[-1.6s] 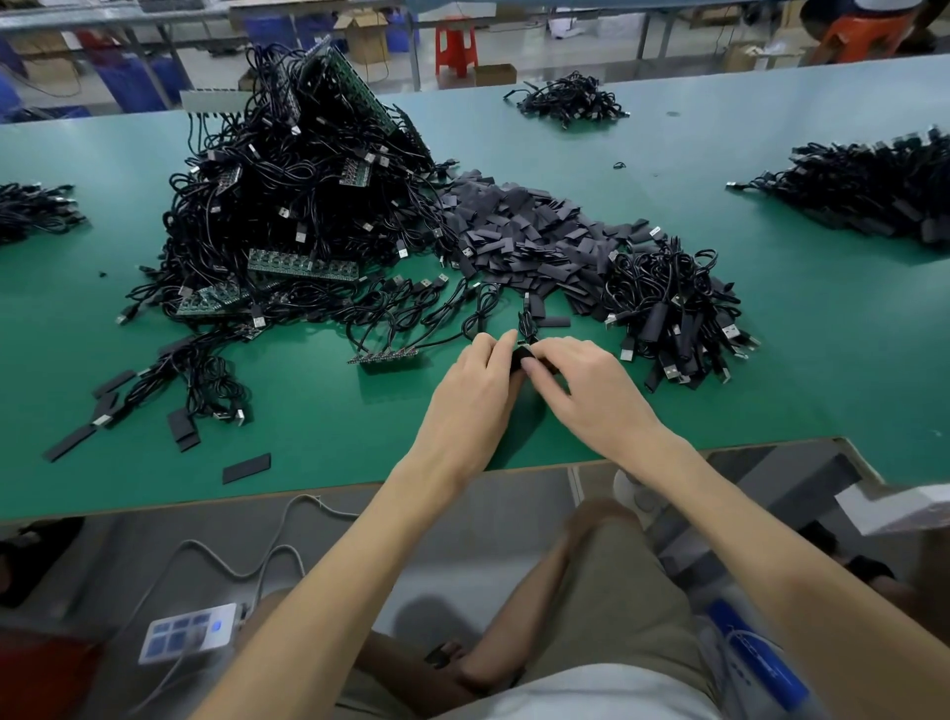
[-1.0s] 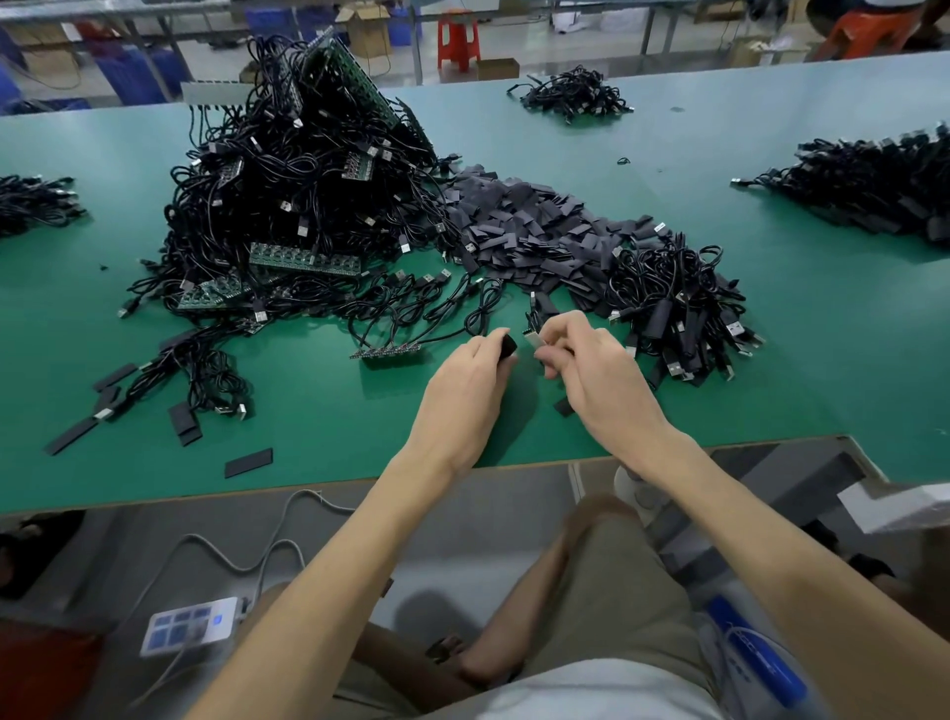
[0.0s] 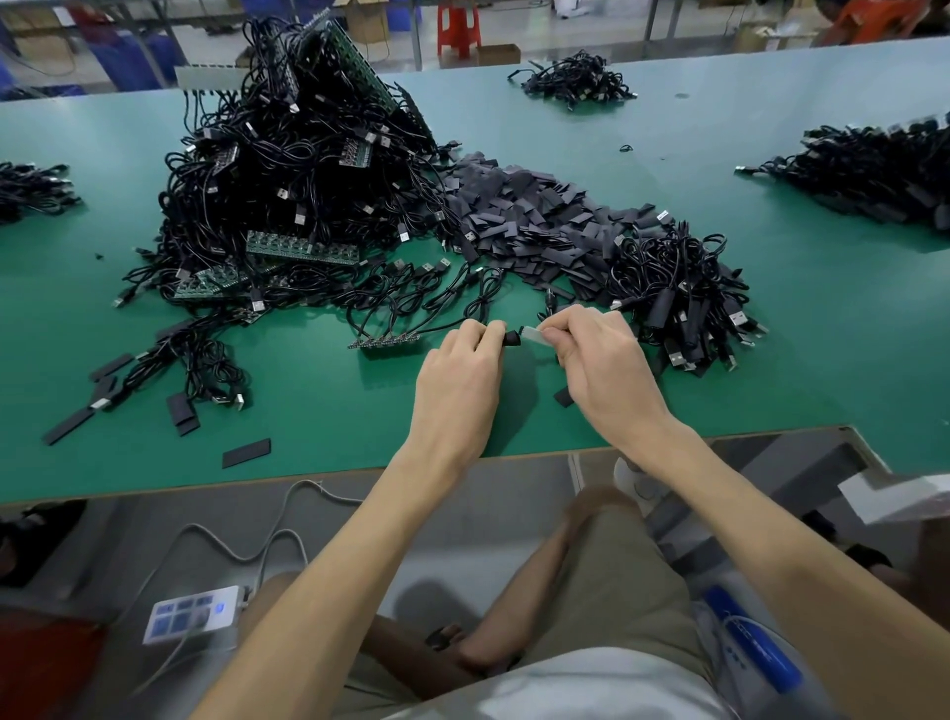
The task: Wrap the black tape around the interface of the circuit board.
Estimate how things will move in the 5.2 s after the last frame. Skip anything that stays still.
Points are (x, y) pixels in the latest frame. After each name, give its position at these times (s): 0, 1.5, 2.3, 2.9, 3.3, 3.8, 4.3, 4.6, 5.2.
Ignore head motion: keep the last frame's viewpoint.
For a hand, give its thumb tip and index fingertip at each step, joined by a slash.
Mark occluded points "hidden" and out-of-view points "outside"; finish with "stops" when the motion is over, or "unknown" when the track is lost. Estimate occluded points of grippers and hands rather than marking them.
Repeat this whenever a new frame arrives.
black tape sleeve: (511, 338) (497, 348) (503, 348) (499, 340) (509, 355) (512, 355) (513, 354) (510, 352) (520, 364)
black USB cable with small circuit board: (549, 309) (553, 310) (560, 310) stops
left hand: (488, 357)/(492, 332) (508, 355)/(515, 338) (508, 354)/(517, 341) (504, 352)/(508, 327) (512, 363)/(506, 346) (505, 364)/(503, 362) (510, 361)/(516, 354) (509, 361)/(512, 349) (517, 370)/(520, 362)
right hand: (556, 327)/(554, 336) (530, 359)/(542, 344) (536, 356)/(534, 351) (534, 349)/(530, 345) (537, 355)/(534, 350) (534, 358)/(533, 341) (537, 360)/(534, 349) (537, 359)/(535, 347) (533, 369)/(538, 351)

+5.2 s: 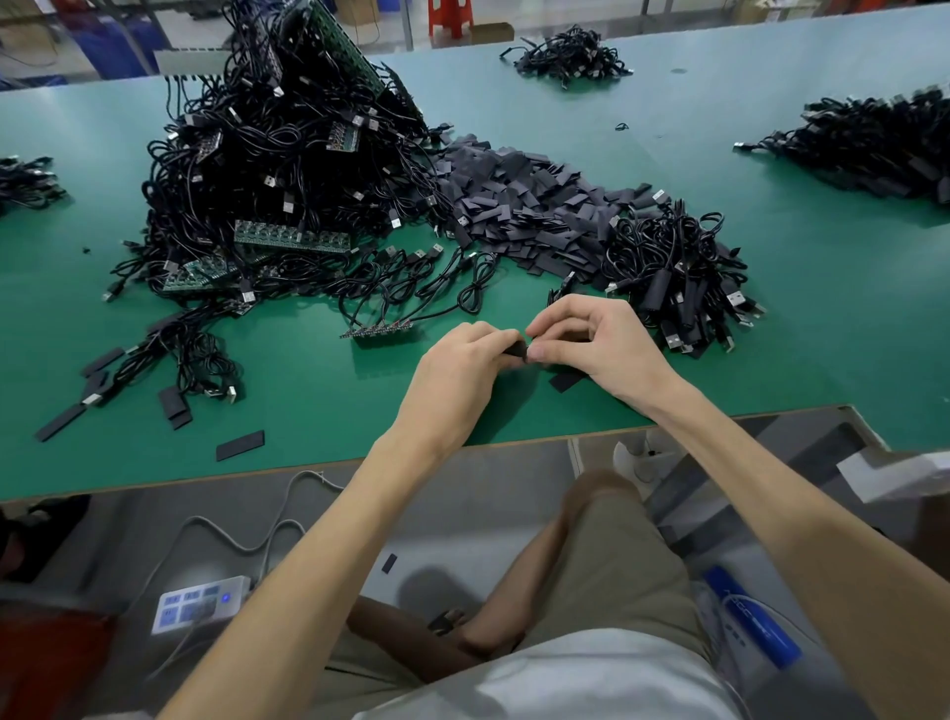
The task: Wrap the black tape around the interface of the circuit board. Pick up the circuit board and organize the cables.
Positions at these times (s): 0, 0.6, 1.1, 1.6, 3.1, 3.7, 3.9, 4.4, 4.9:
black tape sleeve: (515, 349) (517, 344) (511, 345) (520, 348) (516, 342) (493, 315) (511, 328) (547, 393) (502, 360)
black USB cable with small circuit board: (561, 291) (560, 292) (560, 292) (561, 293) (561, 289) (538, 307) (544, 299) (524, 321) (519, 286)
left hand: (513, 355)/(516, 347) (512, 351)/(516, 342) (508, 352)/(519, 330) (513, 356)/(523, 338) (497, 332)/(502, 336) (473, 312)/(482, 312) (490, 312)/(501, 329) (491, 306)/(511, 331) (511, 259)/(517, 282)
right hand: (528, 353)/(534, 335) (535, 343)/(527, 331) (534, 345)/(527, 330) (534, 347)/(530, 338) (530, 347)/(534, 336) (546, 313)/(533, 299) (552, 303)/(528, 310) (552, 301)/(538, 335) (560, 302)/(549, 292)

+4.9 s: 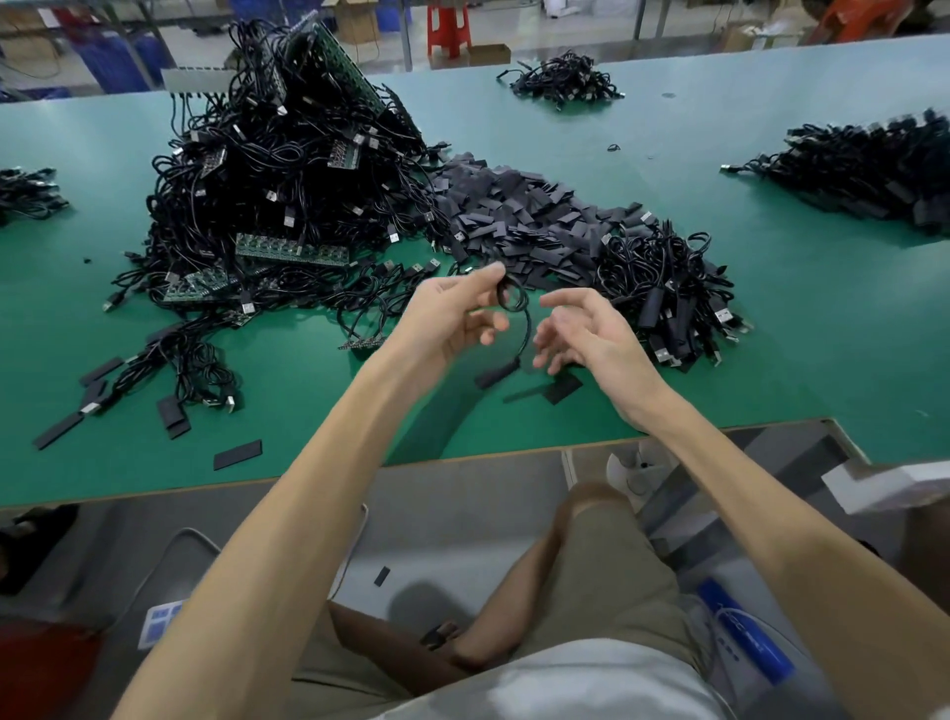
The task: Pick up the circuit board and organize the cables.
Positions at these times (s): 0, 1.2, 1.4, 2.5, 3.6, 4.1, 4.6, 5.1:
green circuit board strip with black cables: (367, 344) (405, 341) (470, 360) (495, 348) (381, 341) stops
black tape sleeve: (563, 389) (563, 389) (563, 389) (563, 389) (565, 390) (556, 380) (515, 349) (506, 345)
black USB cable with small circuit board: hidden (475, 300) (489, 296) (502, 306) (513, 308) stops
left hand: (506, 275)/(511, 297) (428, 340)/(425, 333) (491, 337)/(490, 334) (516, 341)/(509, 343) (584, 406)/(563, 376) (545, 380)/(537, 375) (509, 360)/(501, 343) (506, 350)/(506, 340)
right hand: (553, 317)/(542, 307) (528, 345)/(522, 340) (515, 357)/(512, 337) (525, 357)/(535, 356) (551, 323)/(549, 319) (557, 318)/(545, 315) (531, 339)/(528, 335) (533, 337)/(532, 337)

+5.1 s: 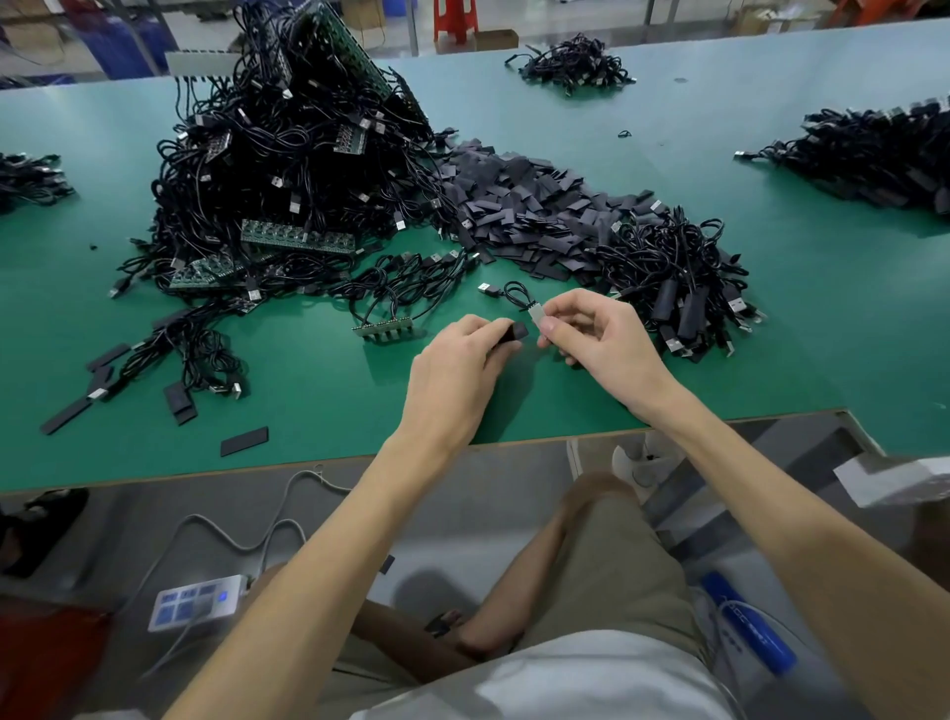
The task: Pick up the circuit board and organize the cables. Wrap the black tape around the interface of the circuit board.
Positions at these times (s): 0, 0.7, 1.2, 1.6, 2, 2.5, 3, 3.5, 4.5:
black tape sleeve: (514, 333) (507, 330) (518, 349) (518, 349) (509, 336) (515, 349) stops
black USB cable with small circuit board: (518, 295) (522, 298) (524, 299) (538, 296) (543, 290) (529, 298) stops
left hand: (514, 338)/(513, 328) (493, 344)/(496, 332) (494, 368)/(512, 346) (508, 354)/(515, 343) (495, 349)/(501, 334) (496, 364)/(512, 342) (506, 354)/(514, 347) (506, 349)/(511, 360) (502, 352)/(499, 344)
right hand: (541, 324)/(540, 324) (533, 334)/(526, 340) (528, 345)/(539, 335) (522, 339)/(535, 341) (533, 336)/(525, 336) (531, 352)/(531, 339) stops

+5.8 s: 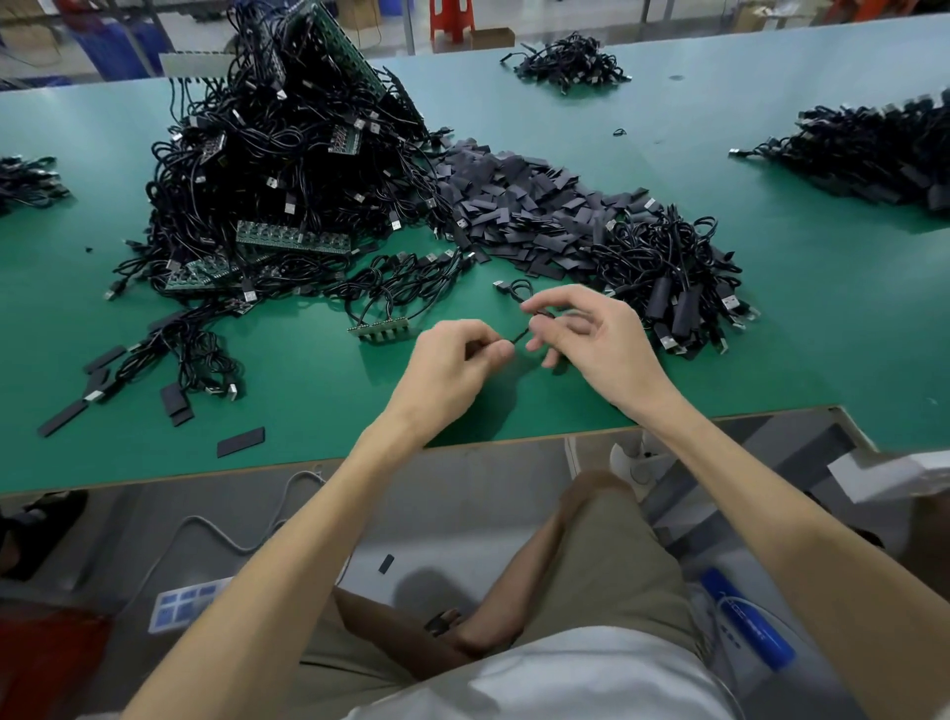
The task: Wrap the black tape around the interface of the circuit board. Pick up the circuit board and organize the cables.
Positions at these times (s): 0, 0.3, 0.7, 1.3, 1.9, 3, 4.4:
green circuit board strip with black cables: (383, 330) (383, 330) (383, 330) (383, 330) (400, 324) (505, 327) (412, 299)
black tape sleeve: (497, 349) (487, 360) (556, 397) (596, 323) hidden hidden hidden
black USB cable with small circuit board: (522, 294) (523, 300) (521, 304) (592, 254) hidden hidden hidden
left hand: (508, 345)/(500, 358) (501, 338)/(504, 358) (497, 300)/(511, 333) (582, 198)/(583, 214) (464, 293)/(446, 277) (515, 333)/(517, 338) (454, 323)/(454, 321)
right hand: (535, 323)/(531, 310) (547, 321)/(524, 292) (553, 329)/(519, 310) (561, 348)/(526, 330) (561, 347)/(526, 333) (533, 341)/(527, 334) (540, 325)/(545, 323)

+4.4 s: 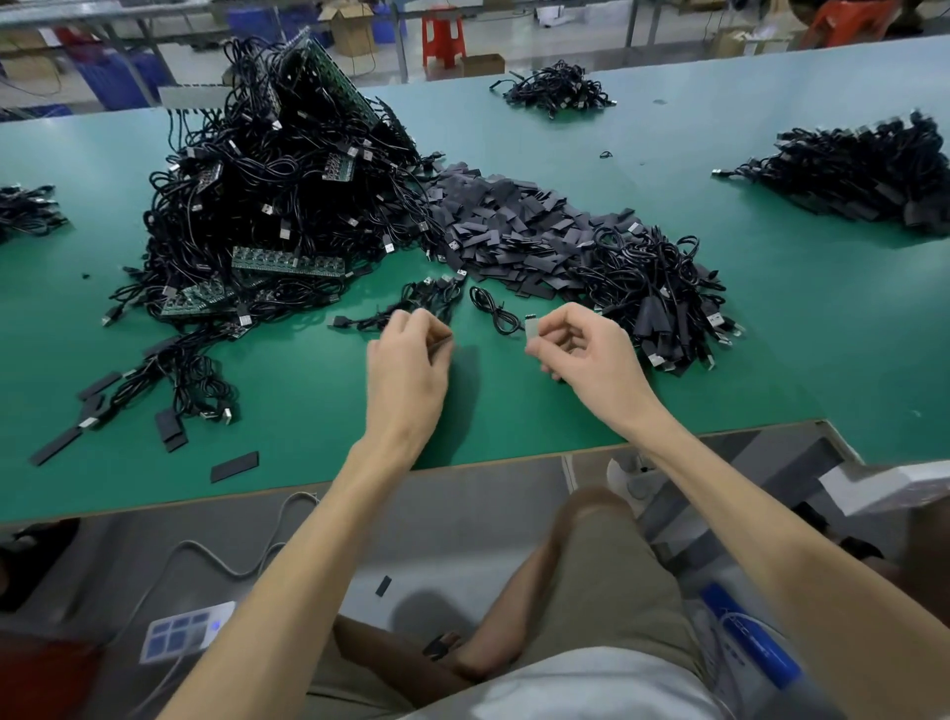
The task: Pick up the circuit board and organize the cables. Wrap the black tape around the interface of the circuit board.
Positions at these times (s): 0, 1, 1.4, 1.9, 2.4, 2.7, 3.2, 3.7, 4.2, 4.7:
green circuit board strip with black cables: (404, 322) (398, 347) stops
black USB cable with small circuit board: (497, 312) (529, 320) (502, 318) (509, 319) (508, 316) (507, 315) (506, 320) (508, 321) (508, 327) (507, 330)
black tape sleeve: hidden (553, 378) (504, 355) (484, 352) (497, 349) (501, 350) (492, 354) (500, 349) (475, 342) (477, 343)
left hand: (447, 344)/(447, 342) (544, 369)/(558, 367) (485, 339)/(494, 342) (460, 343)/(468, 348) (487, 352)/(500, 336) (506, 362)/(511, 334) (492, 356)/(492, 345) (515, 367)/(513, 341) (481, 344)/(483, 343) (484, 348)/(485, 344)
right hand: (532, 345)/(536, 342) (574, 306)/(570, 302) (523, 349)/(513, 346) (506, 371)/(510, 374) (515, 360)/(516, 361) (519, 363)/(521, 365) (512, 361)/(514, 358) (520, 356)/(516, 369) (514, 368)/(509, 384) (509, 368)/(519, 396)

